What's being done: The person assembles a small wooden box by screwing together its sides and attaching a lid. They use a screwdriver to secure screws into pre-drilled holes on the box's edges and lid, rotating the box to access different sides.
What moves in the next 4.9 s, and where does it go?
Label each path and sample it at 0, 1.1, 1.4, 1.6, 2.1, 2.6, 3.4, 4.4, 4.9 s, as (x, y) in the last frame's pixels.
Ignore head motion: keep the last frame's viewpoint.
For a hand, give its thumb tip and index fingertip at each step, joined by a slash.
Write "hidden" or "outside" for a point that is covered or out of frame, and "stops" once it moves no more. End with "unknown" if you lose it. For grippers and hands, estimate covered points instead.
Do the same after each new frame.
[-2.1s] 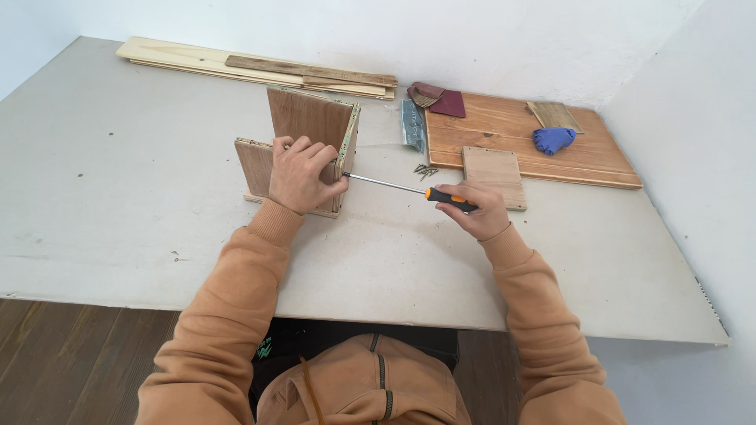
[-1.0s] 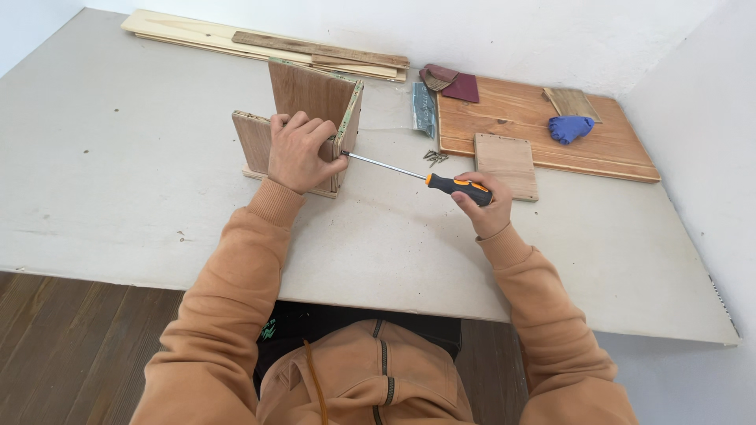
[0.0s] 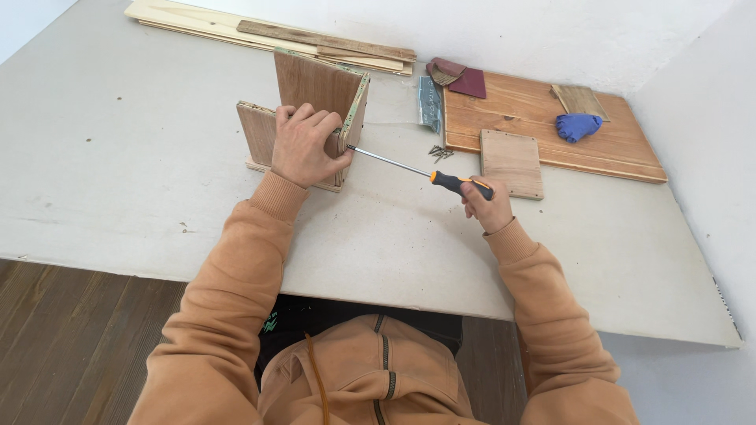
right hand: (462, 183)/(463, 201) (465, 181)/(475, 170) (473, 177)/(487, 161) (466, 183)/(489, 164) (468, 180)/(487, 162) (476, 174)/(476, 163) (459, 185)/(482, 160) (476, 177)/(493, 158) (467, 187)/(493, 160)

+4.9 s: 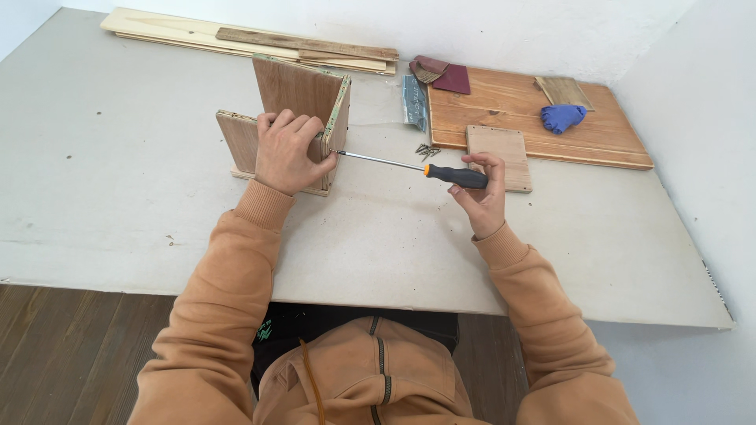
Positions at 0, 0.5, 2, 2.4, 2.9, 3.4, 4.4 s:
screwdriver with black and orange handle: (428, 170) (426, 170) (471, 145) (412, 195) stops
left hand: (332, 152)/(320, 135) (330, 153)/(319, 131) (394, 133)/(386, 121) (340, 144)/(301, 145) (342, 143)/(302, 145) (340, 142)/(303, 145) (341, 192)/(337, 168)
right hand: (453, 185)/(477, 156) (454, 180)/(471, 157) (481, 160)/(487, 149) (428, 202)/(427, 192) (426, 203)/(425, 195) (426, 204)/(426, 195) (437, 189)/(436, 186)

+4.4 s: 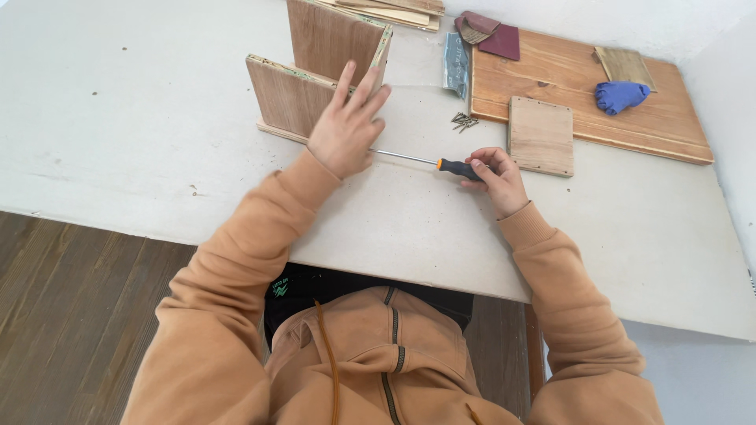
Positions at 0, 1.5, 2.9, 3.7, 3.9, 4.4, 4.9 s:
screwdriver with black and orange handle: (441, 164) (444, 165) (448, 159) (448, 165) (448, 165) (505, 129) (550, 108)
left hand: (372, 155)/(371, 129) (365, 132)/(359, 138) (364, 131)/(360, 139) (362, 140)/(358, 143) (365, 137)/(358, 141) (375, 146)/(374, 147) (447, 149)/(452, 151)
right hand: (474, 162)/(473, 158) (466, 175)/(483, 148) (474, 169)/(493, 144) (476, 163)/(487, 148) (482, 156)/(486, 150) (532, 143)/(542, 128) (571, 130)/(552, 117)

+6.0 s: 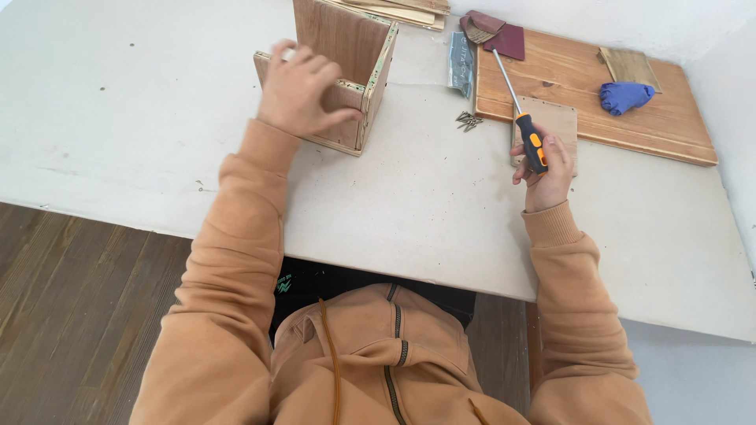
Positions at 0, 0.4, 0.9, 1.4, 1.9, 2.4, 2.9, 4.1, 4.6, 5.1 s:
screwdriver with black and orange handle: (522, 118) (519, 120) (509, 122) (497, 122) (499, 124) (499, 124) (496, 141) (487, 146) (485, 147) (482, 144)
small plywood box: (331, 77) (337, 67) (339, 64) (335, 64) (340, 70) (355, 69) (351, 71) (348, 72) (349, 72) (343, 75)
left hand: (365, 120)/(332, 82) (315, 45)/(290, 56) (287, 31)/(275, 58) (272, 31)/(268, 68) (270, 41)/(300, 35) (343, 72)/(322, 62) (330, 65)/(316, 58) (318, 60)/(312, 60) (311, 59)/(317, 69) (302, 59)/(311, 74)
right hand: (546, 136)/(528, 125) (542, 138)/(524, 126) (532, 141)/(516, 128) (524, 142)/(511, 131) (533, 138)/(517, 135) (534, 139)/(518, 135) (535, 145)/(523, 141) (523, 151)/(513, 148) stops

